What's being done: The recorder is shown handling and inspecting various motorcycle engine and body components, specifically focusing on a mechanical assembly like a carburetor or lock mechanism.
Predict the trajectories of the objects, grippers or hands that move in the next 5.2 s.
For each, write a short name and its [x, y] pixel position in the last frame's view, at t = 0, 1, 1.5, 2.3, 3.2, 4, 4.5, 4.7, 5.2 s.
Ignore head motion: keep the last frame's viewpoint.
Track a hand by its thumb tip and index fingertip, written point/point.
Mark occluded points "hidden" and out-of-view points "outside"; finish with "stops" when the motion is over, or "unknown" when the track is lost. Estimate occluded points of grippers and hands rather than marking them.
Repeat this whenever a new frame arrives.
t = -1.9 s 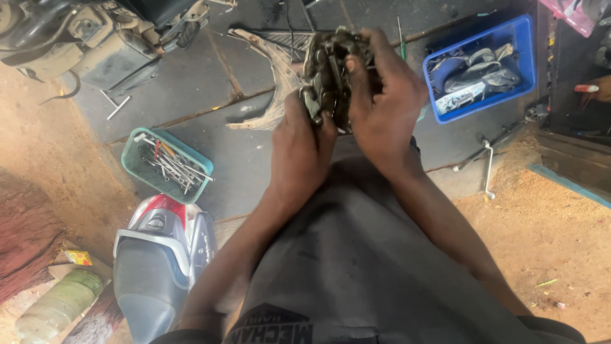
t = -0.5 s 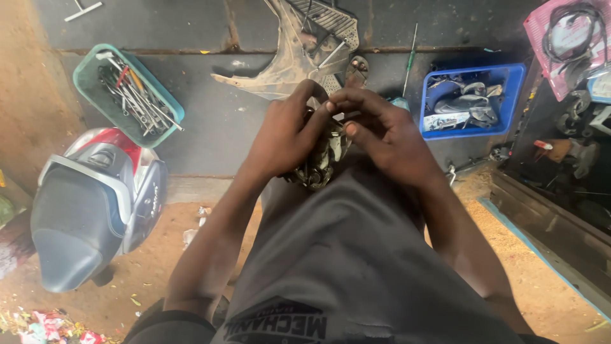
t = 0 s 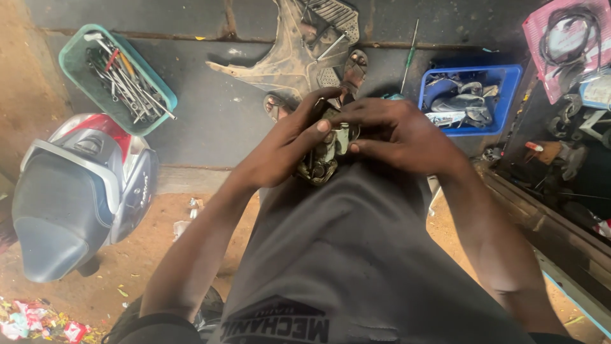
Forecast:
metal seat lock latch: [325, 145] [329, 144] [326, 128] [321, 124] [315, 129] stops
left hand: [326, 123]/[338, 91] [331, 119]/[332, 97] [299, 164]/[309, 98] [309, 138]/[303, 118] [290, 139]/[288, 127] [286, 137]/[287, 123] [288, 135]/[287, 123] [294, 132]/[287, 121] [295, 130]/[288, 122]
right hand: [352, 149]/[328, 119] [347, 152]/[336, 117] [348, 142]/[346, 119] [332, 143]/[337, 113] [329, 149]/[327, 119] [323, 145]/[323, 114] [319, 145]/[325, 110] stops

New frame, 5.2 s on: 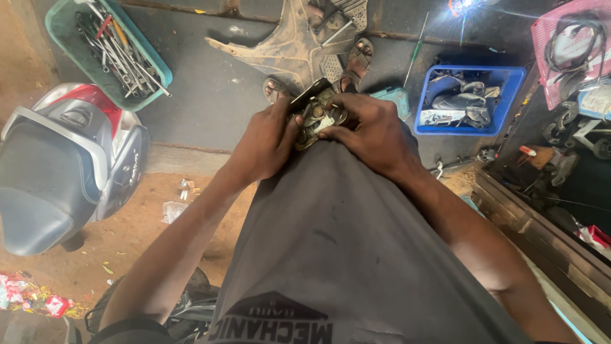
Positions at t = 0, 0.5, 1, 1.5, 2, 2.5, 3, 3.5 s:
metal seat lock latch: [317, 114] [323, 112] [336, 102] [335, 96] [336, 94] [338, 82] [327, 50] [345, 92]
left hand: [298, 118]/[291, 108] [304, 118]/[302, 95] [313, 108]/[313, 77] [311, 96]/[304, 89] [311, 97]/[311, 83] [311, 86]/[310, 74] [303, 53]/[302, 47] [325, 106]/[328, 92]
right hand: [322, 135]/[332, 98] [330, 137]/[336, 100] [341, 126]/[352, 92] [334, 117]/[352, 83] [344, 120]/[358, 72] [374, 83]/[387, 52] [391, 53]/[383, 50] [345, 108]/[339, 104]

